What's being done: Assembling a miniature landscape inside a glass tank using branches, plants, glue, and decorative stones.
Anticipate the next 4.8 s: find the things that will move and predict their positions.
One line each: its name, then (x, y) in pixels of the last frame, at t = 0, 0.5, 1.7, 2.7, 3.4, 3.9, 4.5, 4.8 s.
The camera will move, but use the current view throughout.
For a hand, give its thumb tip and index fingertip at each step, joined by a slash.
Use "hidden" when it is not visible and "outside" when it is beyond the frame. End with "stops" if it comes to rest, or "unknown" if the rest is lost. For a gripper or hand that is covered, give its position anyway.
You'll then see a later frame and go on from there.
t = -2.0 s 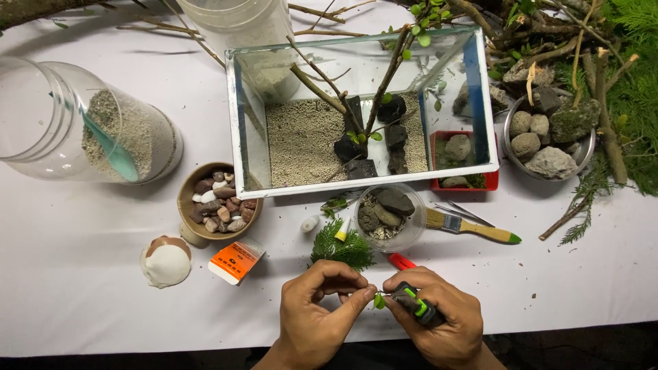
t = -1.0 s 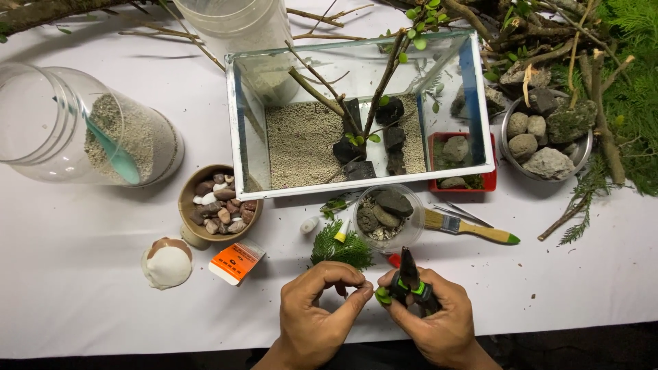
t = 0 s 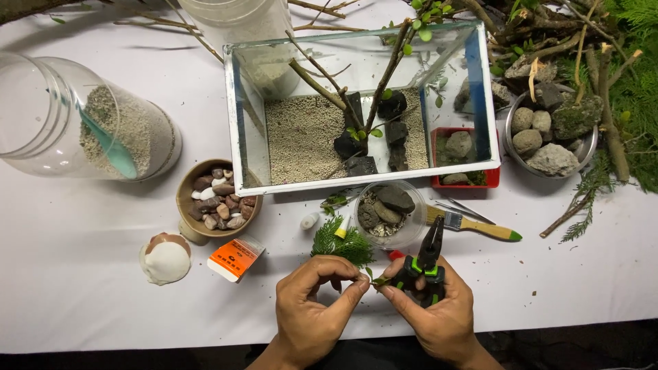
black and green pliers: (426, 265) (423, 267) (410, 278) (415, 281) (413, 270) stops
left hand: (368, 278)/(356, 276) (369, 280)/(357, 278) (360, 275)/(346, 275) (345, 260)/(348, 264) (343, 257)/(353, 253) (350, 254)/(351, 250) stops
right hand: (384, 289)/(393, 271) (382, 293)/(393, 272) (392, 290)/(404, 283) (405, 295)/(415, 288) (404, 289)/(421, 273) (478, 119)/(478, 86) (457, 103)/(448, 80) (505, 93)/(504, 87)

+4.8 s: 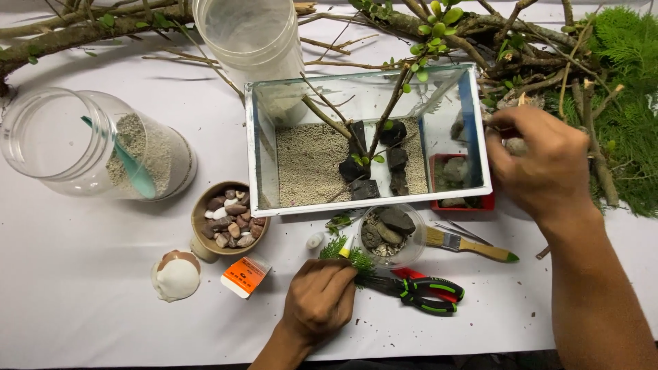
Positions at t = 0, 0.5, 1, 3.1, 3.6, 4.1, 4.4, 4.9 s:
thin vine with round leaves: hidden hidden hidden (361, 4) (361, 4) (358, 7) (356, 5) outside
left hand: (350, 273)/(355, 270) (361, 300)/(351, 285) (360, 298)/(357, 292) (351, 269)/(348, 265) stops
right hand: (493, 127)/(493, 122) (405, 285)/(424, 274) (366, 297)/(369, 286) outside (370, 25)/(381, 14) (369, 7)/(394, 8) (372, 11)/(383, 14) outside/(373, 10)

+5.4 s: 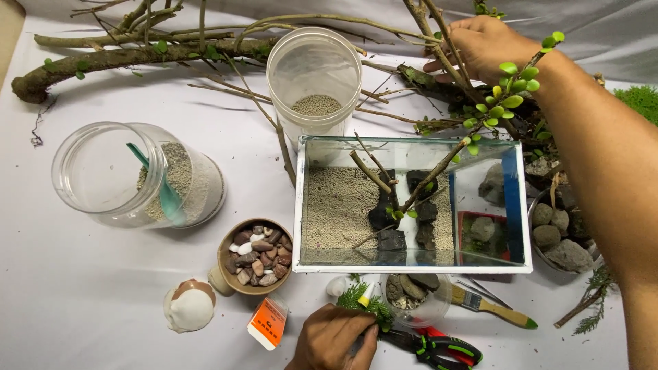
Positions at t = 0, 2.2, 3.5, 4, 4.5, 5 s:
thin vine with round leaves: hidden (554, 58) (548, 52) (614, 25) (656, 36) outside
left hand: (374, 322)/(373, 318) outside (409, 109)/(433, 80) (408, 120)/(433, 83) (404, 126)/(431, 90) (408, 119)/(435, 82)
right hand: (439, 33)/(430, 53) (569, 50)/(559, 65) (555, 56)/(543, 74) outside/(637, 22) outside outside

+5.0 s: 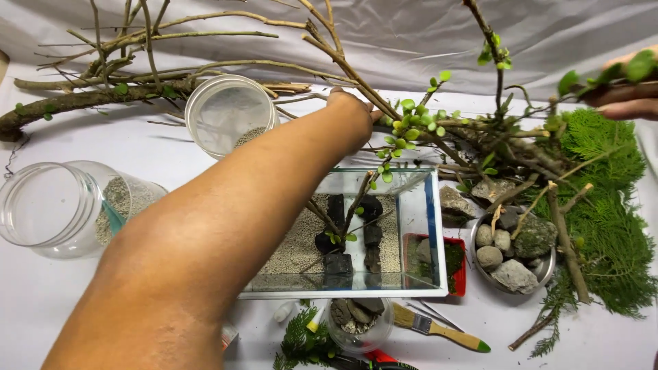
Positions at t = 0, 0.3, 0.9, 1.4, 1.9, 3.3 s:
thin vine with round leaves: (601, 76) (551, 89) (531, 82) (546, 102) (527, 93) hidden
left hand: (355, 149)/(381, 114) (341, 135)/(343, 131) (359, 108)/(357, 88) (510, 116)/(510, 100) (450, 68)/(476, 74) (364, 139)/(377, 142)
right hand: (638, 67)/(607, 74) (606, 97)/(596, 101) (571, 84)/(561, 98) (567, 116)/(555, 114) (469, 334)/(466, 314) outside/(381, 352)

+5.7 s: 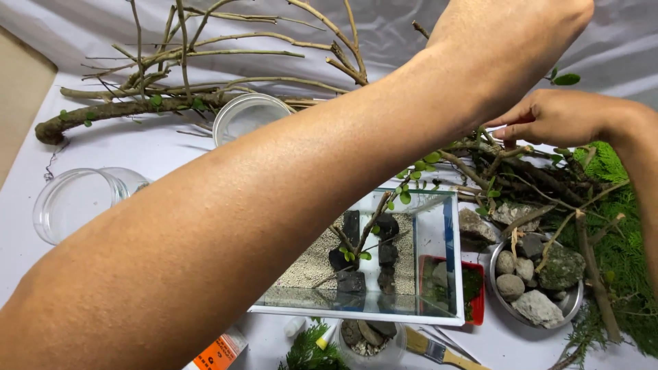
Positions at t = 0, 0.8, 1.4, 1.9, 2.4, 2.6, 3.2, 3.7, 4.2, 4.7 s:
thin vine with round leaves: (561, 79) (544, 87) (530, 105) (540, 140) (563, 233) (616, 181) hidden outside outside outside
left hand: (514, 13)/(546, 27) (522, 36)/(530, 52) (507, 66)/(529, 60) (598, 89)/(603, 74) (557, 69)/(592, 78) (389, 150)/(409, 129) outside outside outside/(278, 359) outside
right hand: (497, 138)/(481, 137) (490, 136)/(494, 150) (509, 125)/(511, 131) (623, 115)/(614, 118) (634, 119)/(640, 91) (606, 171)/(616, 125) outside outside outside outside

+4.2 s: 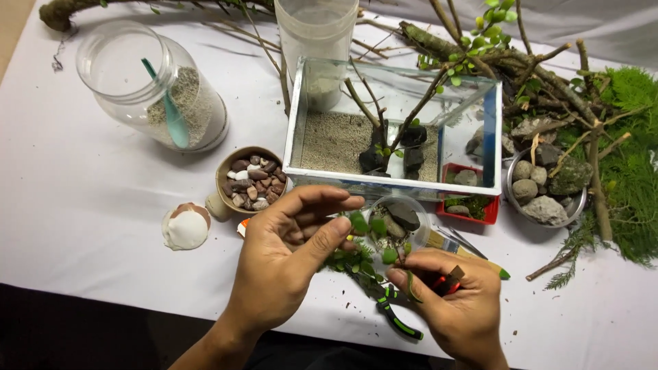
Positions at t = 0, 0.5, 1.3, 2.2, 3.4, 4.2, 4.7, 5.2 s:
red utility knife: (446, 283) (500, 304) (421, 292) hidden hidden (423, 276) stops
small leaf sprig: hidden hidden hidden hidden (348, 286) (342, 269) (323, 261) (322, 263)
thin vine with round leaves: (386, 243) (424, 254) (366, 260) (356, 233) (356, 233) (356, 233) hidden hidden
left hand: (346, 227)/(349, 201) (323, 257)/(318, 251) (312, 250)/(316, 240) (328, 260)/(320, 248) (344, 305)/(341, 314) (345, 279)/(336, 281) (337, 267)/(308, 275) (336, 268)/(307, 276)
right hand: (393, 274)/(400, 269) (445, 284)/(455, 276) (395, 294)/(393, 271) (386, 302)/(380, 270) (352, 291)/(353, 275) (343, 272)/(348, 269) (334, 238)/(335, 219) (320, 227)/(320, 212)

